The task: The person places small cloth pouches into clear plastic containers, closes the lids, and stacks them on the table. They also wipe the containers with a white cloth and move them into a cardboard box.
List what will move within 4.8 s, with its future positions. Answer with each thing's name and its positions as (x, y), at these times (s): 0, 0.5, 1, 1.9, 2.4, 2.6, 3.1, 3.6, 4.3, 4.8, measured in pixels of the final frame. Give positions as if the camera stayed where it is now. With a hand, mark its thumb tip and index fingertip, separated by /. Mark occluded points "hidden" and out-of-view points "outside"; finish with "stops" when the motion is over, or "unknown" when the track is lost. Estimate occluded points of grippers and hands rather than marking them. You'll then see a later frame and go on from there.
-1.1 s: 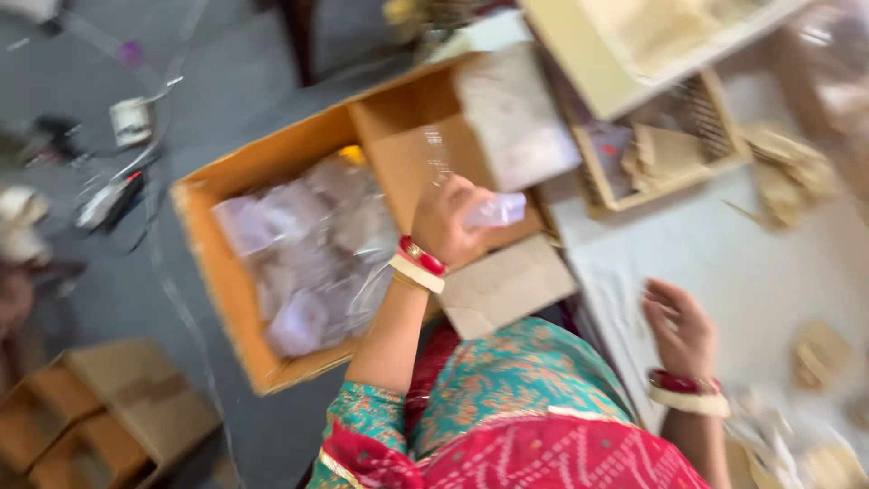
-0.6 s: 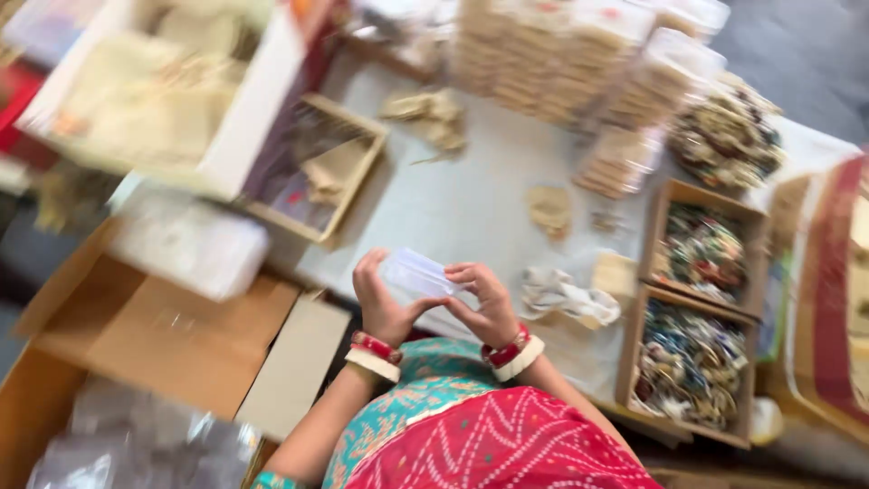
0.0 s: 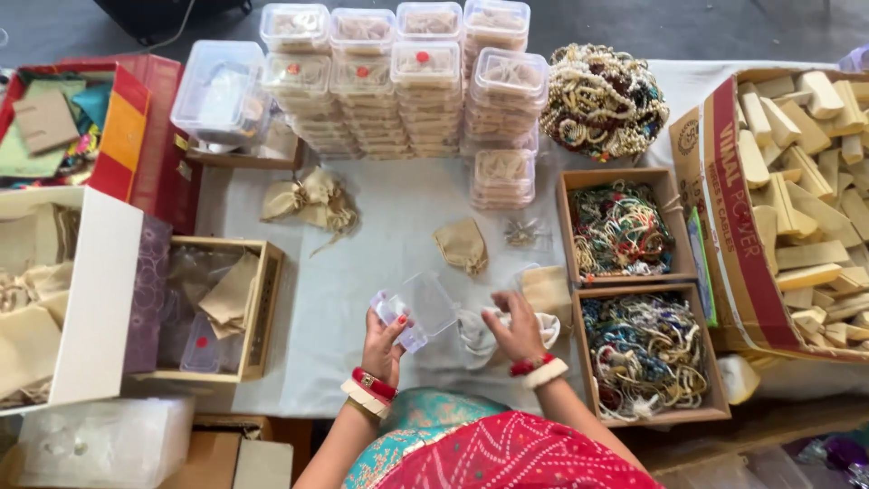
small clear plastic container: (411, 312) (406, 322) (376, 335) (361, 320) (363, 334) (348, 326) (384, 311) (401, 330) (392, 320) (396, 312)
white wiping cloth: (500, 334) (404, 330) (351, 339) (390, 332) (350, 311) (356, 331) (327, 340) (365, 296) (326, 319) (357, 272)
left hand: (400, 320)/(384, 297) (386, 311)/(403, 300) (368, 325)/(370, 298) (336, 312)/(351, 290) (339, 319)/(359, 302) (317, 321)/(339, 303) (367, 316)/(389, 299) (367, 307)/(400, 306) (378, 309)/(396, 292) (370, 306)/(403, 299)
right hand: (484, 317)/(492, 299) (437, 338)/(425, 321) (394, 352)/(385, 345) (433, 334)/(421, 335) (398, 319)/(390, 304) (399, 339)/(399, 331) (385, 349)/(373, 319) (402, 288)/(393, 282) (373, 327)/(381, 283) (401, 264)/(388, 262)

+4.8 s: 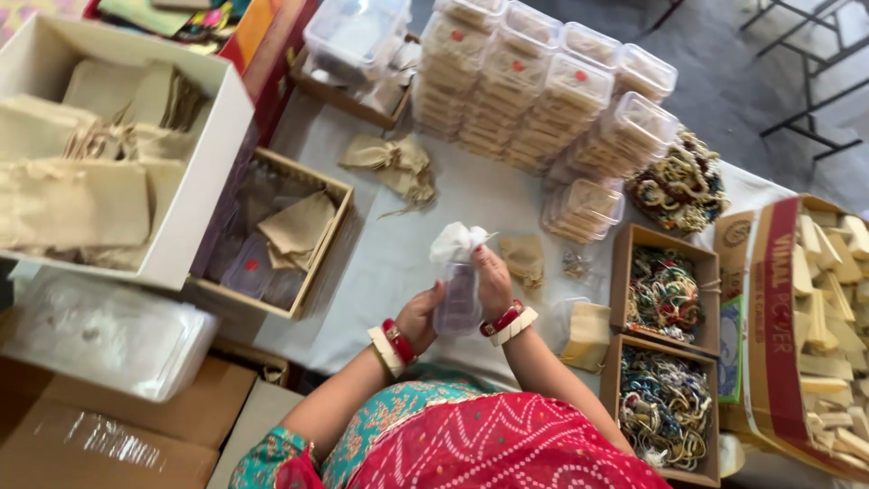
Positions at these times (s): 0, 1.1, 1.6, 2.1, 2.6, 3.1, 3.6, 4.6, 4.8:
small clear plastic container: (458, 295) (428, 289) (428, 292) (432, 294) (441, 274) (430, 261) (460, 288) (509, 262) (509, 262)
white wiping cloth: (458, 243) (457, 276) (440, 310) (436, 313) (450, 266) (502, 330) (560, 338) stops
small beige drawstring pouch: (363, 153) (363, 153) (363, 153) (363, 153) (363, 153) (363, 153) (363, 153) (379, 164) (394, 158)
left hand: (438, 281)/(464, 285) (427, 277)/(426, 266) (437, 285)/(440, 276) (426, 279)/(449, 283) (444, 270)/(445, 259) (415, 253)/(417, 246) (444, 285)/(435, 276) (373, 174)/(370, 163) (382, 168)/(383, 161)
right hand: (480, 251)/(459, 246) (478, 284)/(467, 279) (451, 324)/(448, 309) (446, 321)/(442, 312) (456, 288)/(449, 278) (514, 334)/(508, 326) (469, 311)/(479, 287) (504, 311)/(507, 293) (504, 297)/(508, 280)

